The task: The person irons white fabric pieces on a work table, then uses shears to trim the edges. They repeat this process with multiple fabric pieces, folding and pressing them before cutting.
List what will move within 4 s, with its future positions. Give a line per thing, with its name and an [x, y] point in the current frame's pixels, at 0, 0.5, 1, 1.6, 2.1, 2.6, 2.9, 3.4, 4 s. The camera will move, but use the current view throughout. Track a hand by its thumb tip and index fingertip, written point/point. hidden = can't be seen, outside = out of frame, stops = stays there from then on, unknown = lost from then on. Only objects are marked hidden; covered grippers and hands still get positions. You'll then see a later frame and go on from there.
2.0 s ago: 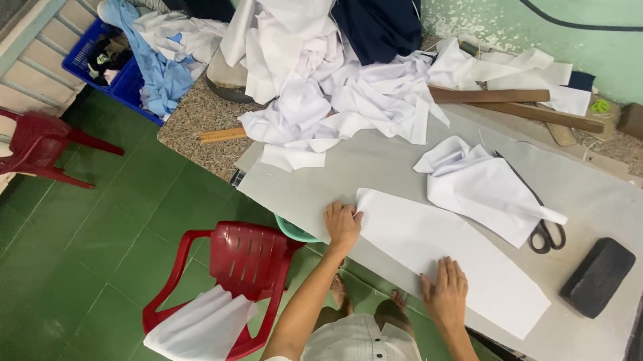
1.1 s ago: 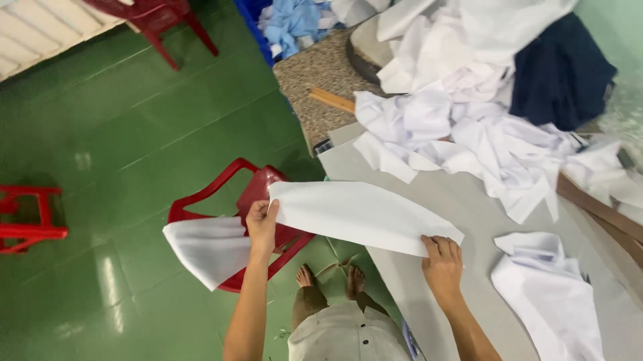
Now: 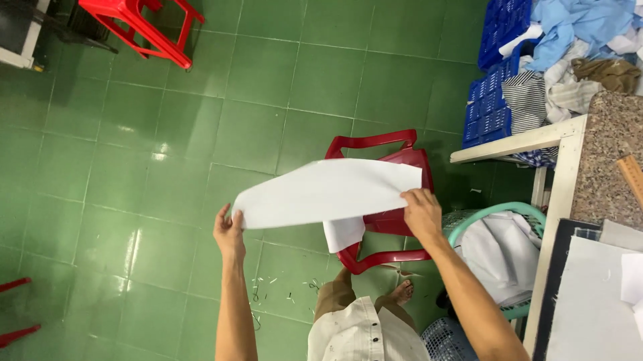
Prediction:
long tapered white fabric piece: [327, 191] [344, 192] [344, 192] [344, 192] [344, 192] [344, 192] hidden hidden hidden
narrow white fabric piece: outside outside outside [494, 265] [336, 229] [339, 192] stops
left hand: [239, 211]/[227, 204] [293, 221]/[276, 213] [444, 236]/[440, 218] [489, 268]/[483, 263] [293, 217]/[292, 219] [291, 203]/[262, 193] [384, 224]/[382, 203] outside outside
right hand: [407, 204]/[401, 197] [455, 243]/[454, 235] [627, 311]/[633, 304] [525, 294]/[576, 276] [424, 267]/[424, 255] [408, 203]/[424, 185] [446, 289]/[460, 277] outside outside

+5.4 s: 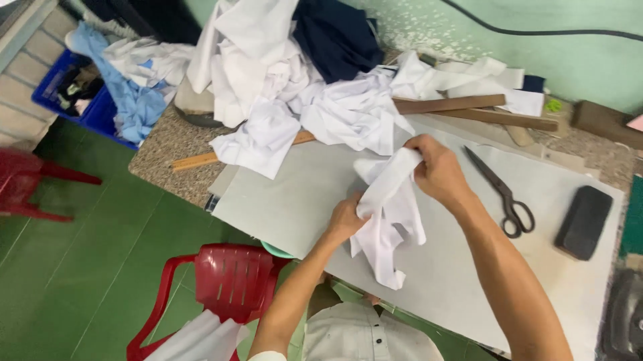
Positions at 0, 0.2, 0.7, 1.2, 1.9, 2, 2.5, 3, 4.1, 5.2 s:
large white fabric panel: [387, 211] [454, 160] [402, 209] [301, 189] [197, 185] [196, 180] [200, 131] [255, 132] hidden hidden
white fabric panel: [259, 138] [259, 138] [259, 138] [259, 138] [261, 146] [266, 144] [349, 198] [355, 200] [302, 137] [248, 164]
white fabric yoke with curved armholes: hidden hidden hidden hidden hidden hidden hidden hidden [416, 224] [443, 244]
left hand: [371, 213]/[364, 199] [362, 180]/[362, 168] [294, 233]/[308, 218] [302, 213]/[292, 180] [193, 177]/[170, 160] [190, 170]/[167, 155] [218, 131]/[202, 118] [294, 186]/[262, 190] [174, 108]/[181, 89] [276, 173]/[274, 167]
right hand: [422, 165]/[406, 146] [585, 181]/[587, 143] [462, 274]/[453, 254] [254, 219]/[236, 208] [290, 135]/[286, 128] [319, 141]/[315, 135] [437, 247]/[461, 248] [418, 247]/[430, 232] [465, 208]/[481, 202] [469, 275]/[472, 269]

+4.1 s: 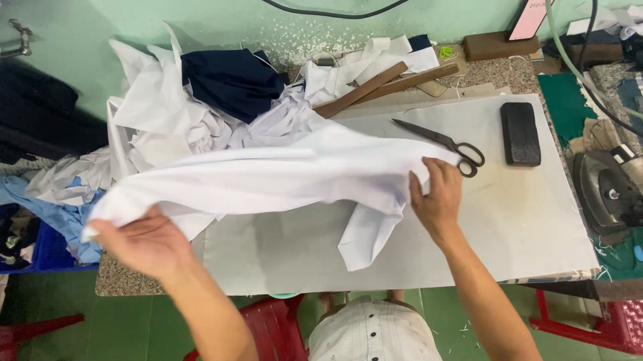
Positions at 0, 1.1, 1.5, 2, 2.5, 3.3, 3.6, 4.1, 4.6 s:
white fabric panel: [241, 180] [214, 227] [156, 198] [201, 196] stops
white fabric yoke with curved armholes: [382, 206] [420, 210] [417, 214] [425, 222] [423, 231] [414, 259] [363, 305] [300, 347] outside
left hand: [91, 220]/[95, 197] [244, 222]/[239, 217] [158, 180]/[157, 184] [324, 225]/[321, 210] [324, 244]/[322, 227] [360, 320]/[354, 316] outside outside outside
right hand: [415, 171]/[423, 159] [454, 225]/[455, 218] [426, 214]/[435, 217] [431, 249]/[430, 265] [419, 276]/[420, 292] [353, 323]/[370, 325] outside [290, 359]/outside outside

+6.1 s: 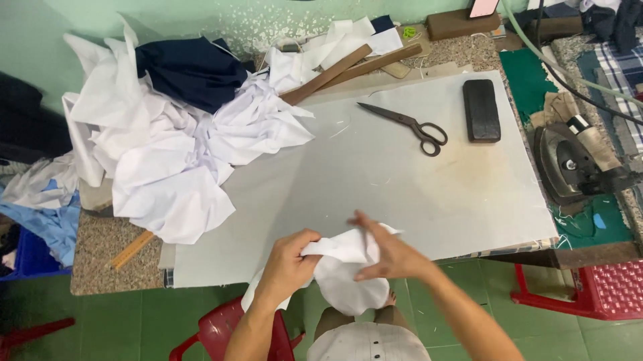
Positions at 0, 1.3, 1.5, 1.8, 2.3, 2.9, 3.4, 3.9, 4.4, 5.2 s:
white fabric yoke with curved armholes: [337, 263] [370, 192] [358, 206] [359, 204] [358, 220] [353, 226] stops
steam iron: [571, 165] [571, 165] [571, 165] [571, 165] [571, 165] [571, 165] [569, 163] [551, 183] [364, 244] [315, 239]
left hand: [314, 250]/[317, 250] [279, 251]/[274, 258] [267, 269]/[260, 275] [306, 236]/[291, 224] [315, 259]/[297, 246] [355, 249]/[334, 227] [521, 234]/[501, 208] [436, 228]/[413, 208] [269, 251]/[250, 242] [275, 245]/[247, 234]
right hand: [357, 279]/[359, 211] [419, 239]/[423, 216] [411, 259]/[416, 239] [409, 239]/[414, 219] [416, 260]/[423, 240] [516, 207]/[529, 190] [597, 154]/[606, 134] [552, 181]/[550, 161] [338, 264]/[341, 244] [280, 239]/[297, 230]

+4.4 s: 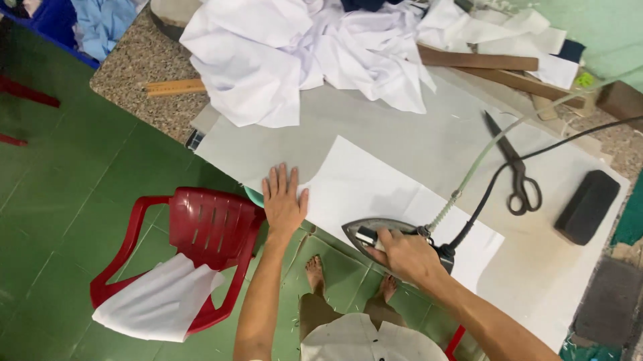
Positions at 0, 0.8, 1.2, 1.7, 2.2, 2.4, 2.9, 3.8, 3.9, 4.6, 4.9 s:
steam iron: [392, 246] [353, 210] [444, 251] [505, 258] [486, 230] [459, 210] [422, 181] [374, 152] [378, 154] [484, 240] [500, 243]
left hand: [306, 190]/[294, 168] [318, 190]/[300, 161] [366, 192]/[355, 164] [366, 190]/[355, 164] [355, 174]/[343, 153] [354, 168]/[345, 146] [352, 162]/[344, 138] [289, 149]/[276, 130] [297, 150]/[284, 129] [373, 180]/[364, 151] [360, 170]/[349, 144]
right hand: [370, 252]/[382, 236] [334, 192]/[352, 194] [439, 230]/[451, 241] [508, 241]/[519, 246] [475, 223]/[485, 217] [450, 203]/[458, 198] [409, 176]/[409, 160] [357, 147]/[372, 141] [360, 142]/[375, 139] [486, 219]/[499, 231] [500, 229]/[514, 233]

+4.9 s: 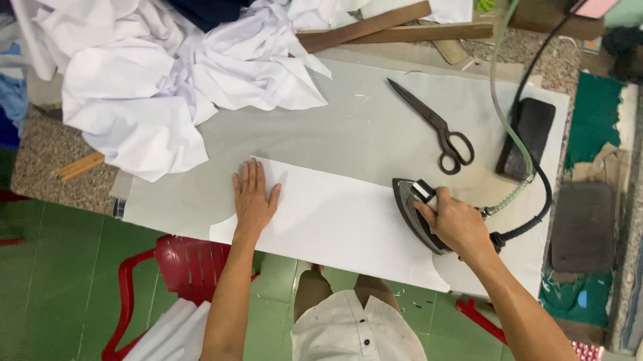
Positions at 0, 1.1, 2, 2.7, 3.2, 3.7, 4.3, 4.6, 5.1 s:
steam iron: [430, 216] [330, 179] [289, 169] [258, 163] [333, 199] [423, 212] [417, 206] [436, 212] [363, 253]
dark rectangular pressing block: [525, 139] [525, 139] [525, 139] [525, 139] [525, 139] [525, 139] [546, 142] outside [215, 246]
left hand: [278, 184]/[259, 162] [277, 179]/[263, 158] [256, 178]/[237, 152] [217, 208]/[188, 190] [265, 200]/[238, 172] [603, 228]/[618, 216] [564, 163]/[547, 122] outside [191, 243]/[226, 230]
right hand: [417, 206]/[439, 201] [310, 186]/[323, 171] [274, 179]/[287, 162] [241, 167]/[253, 152] [306, 191]/[326, 188] [405, 197]/[416, 198] [396, 195]/[412, 196] [410, 199]/[425, 201] [341, 260]/[353, 239]

